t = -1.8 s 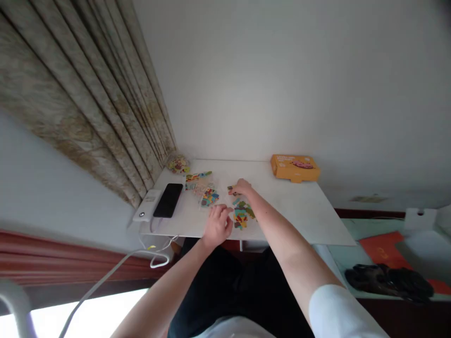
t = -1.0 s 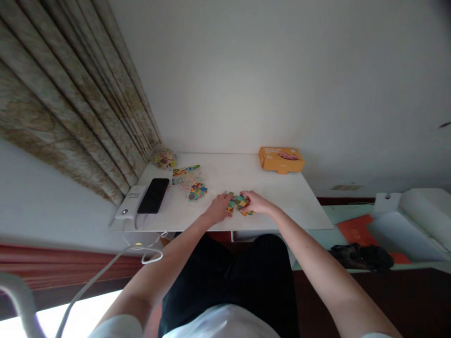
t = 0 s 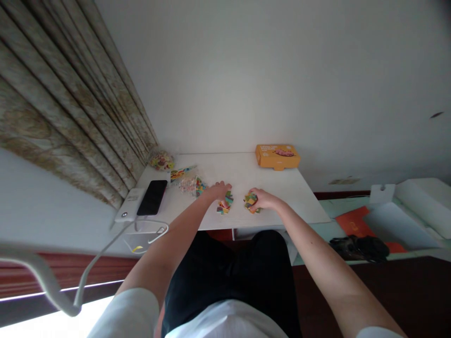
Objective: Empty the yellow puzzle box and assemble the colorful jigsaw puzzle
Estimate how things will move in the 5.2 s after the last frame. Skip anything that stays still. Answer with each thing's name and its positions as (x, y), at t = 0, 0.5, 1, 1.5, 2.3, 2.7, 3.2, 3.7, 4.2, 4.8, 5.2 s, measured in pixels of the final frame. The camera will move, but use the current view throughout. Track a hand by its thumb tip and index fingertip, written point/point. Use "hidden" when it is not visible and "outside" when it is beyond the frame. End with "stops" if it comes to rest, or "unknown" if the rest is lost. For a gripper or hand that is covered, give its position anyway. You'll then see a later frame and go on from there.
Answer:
colorful jigsaw puzzle pieces: (250, 202) (251, 202) (248, 202) (236, 203) (202, 191) hidden hidden hidden hidden hidden hidden
clear plastic bag of puzzle pieces: (193, 186) (193, 186) (193, 186) (193, 186) (189, 183) (187, 183) (195, 188) (199, 184) (203, 167) (156, 153) (157, 162)
left hand: (226, 210)/(231, 189) (226, 194)/(227, 190) (221, 221)/(222, 201) (228, 202)/(228, 197) (192, 186)/(192, 180) (197, 190)/(199, 191) (193, 201)/(205, 184) (204, 194)/(207, 175) (199, 168)/(204, 160) (153, 151)/(153, 146) (178, 159)/(171, 145)
right hand: (252, 211)/(248, 195) (251, 212)/(253, 198) (247, 210)/(250, 201) (234, 210)/(234, 198) (202, 188)/(204, 190) (190, 189)/(191, 189) (214, 191)/(216, 185) (206, 174)/(208, 179) (217, 163)/(212, 163) (240, 184)/(240, 186) (238, 186)/(241, 186)

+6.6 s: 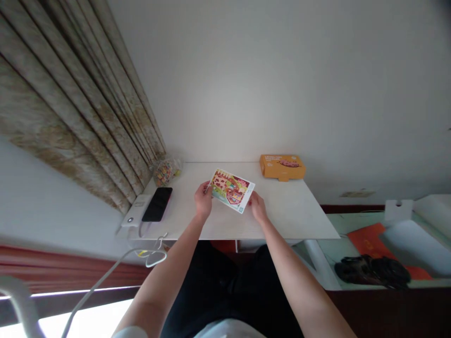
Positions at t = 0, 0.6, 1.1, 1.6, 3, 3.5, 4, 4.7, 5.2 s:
folded colorful picture leaflet: (230, 191) (230, 195) (232, 197) (233, 197) (219, 196) (219, 196) (219, 196) (214, 190) (228, 190)
left hand: (211, 185)/(211, 182) (213, 194)/(214, 189) (214, 197)/(215, 195) (219, 198)/(215, 192) (221, 210)/(219, 200) (222, 211)/(219, 200) unknown
right hand: (252, 191)/(245, 195) (245, 198)/(248, 193) (247, 196)/(250, 191) (249, 195)/(251, 191) (151, 218)/(166, 201) (149, 218)/(164, 202) (183, 200)/(189, 196) (239, 200)/(240, 204) (243, 195)/(239, 201)

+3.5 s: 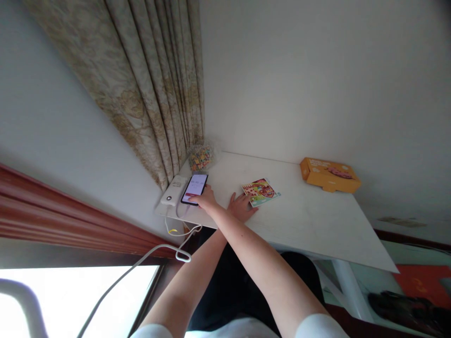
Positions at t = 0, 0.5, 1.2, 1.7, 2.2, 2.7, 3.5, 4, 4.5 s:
folded colorful picture leaflet: (260, 192) (260, 192) (254, 185) (275, 189) (273, 196) (272, 194) (273, 193) (274, 194) (279, 193)
right hand: (186, 199)/(198, 185) (226, 189)/(227, 186) (279, 201)/(277, 205) (288, 197)/(278, 202) (282, 203)/(278, 200) (277, 204)/(273, 200) (276, 204)/(273, 202) (280, 203)/(273, 199) (281, 205)/(275, 197)

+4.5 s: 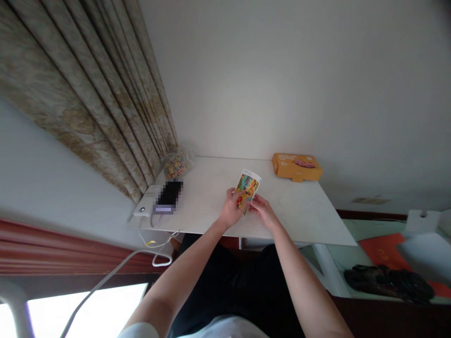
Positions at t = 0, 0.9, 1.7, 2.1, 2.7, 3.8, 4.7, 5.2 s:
folded colorful picture leaflet: (247, 190) (247, 190) (248, 190) (234, 191) (238, 194) (254, 193) (268, 199) (243, 183)
left hand: (246, 203)/(244, 192) (250, 207)/(246, 194) (231, 189)/(238, 189) (216, 196)/(224, 187) (232, 195)/(233, 188) (246, 197)/(249, 195) (260, 223)/(256, 194) (235, 190)/(238, 190)
right hand: (250, 201)/(247, 194) (251, 202)/(246, 197) (255, 201)/(255, 195) (250, 199)/(254, 188) (252, 198)/(239, 196) (257, 198)/(253, 194) (253, 205)/(253, 191) (249, 194)/(248, 185)

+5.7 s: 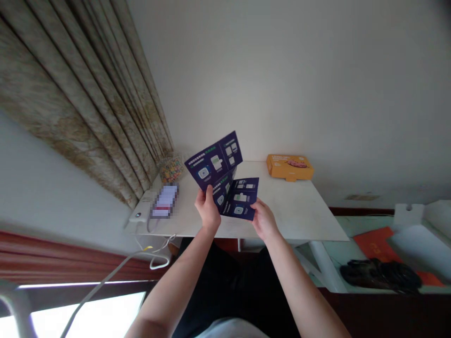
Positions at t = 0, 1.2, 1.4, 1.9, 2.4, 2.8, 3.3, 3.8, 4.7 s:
folded colorful picture leaflet: (223, 180) (244, 192) (229, 189) (225, 192) (225, 190) (228, 191) (228, 189) (226, 188) (262, 174)
left hand: (209, 186)/(211, 185) (217, 194)/(219, 187) (217, 193)/(220, 192) (217, 193)/(218, 189) (221, 192)/(220, 186) (222, 192)/(218, 185) (220, 188)/(218, 186) (216, 185)/(213, 182) (225, 214)/(227, 198)
right hand: (250, 206)/(248, 199) (272, 192)/(263, 188) (269, 193)/(256, 182) (247, 198)/(251, 190) (248, 202)/(248, 187) (246, 201)/(247, 182) (244, 200)/(246, 182) (246, 201)/(246, 190) (275, 181)/(276, 181)

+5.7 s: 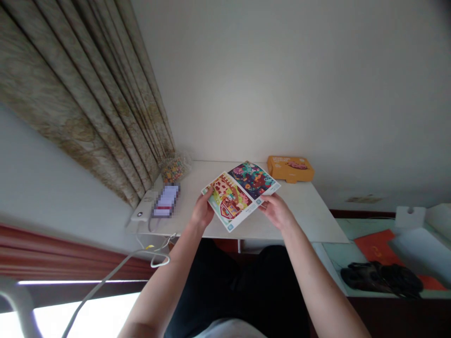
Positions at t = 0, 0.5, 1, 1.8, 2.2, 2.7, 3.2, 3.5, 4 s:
folded colorful picture leaflet: (240, 191) (231, 198) (225, 196) (235, 180) (233, 179) (247, 177) (251, 180) (248, 182) (242, 179)
left hand: (215, 189)/(217, 186) (214, 185)/(229, 188) (219, 192)/(229, 192) (209, 202)/(205, 192) (211, 199)/(200, 188) (217, 208)/(212, 195) (244, 226)/(234, 201) (236, 218)/(229, 199) (218, 212)/(210, 199)
right hand: (260, 196)/(263, 190) (251, 197)/(242, 200) (230, 202)/(228, 203) (250, 178)/(250, 178) (256, 181)/(254, 180) (271, 180)/(266, 177) (265, 182)/(264, 176) (259, 188)/(261, 182) (266, 187)/(270, 184)

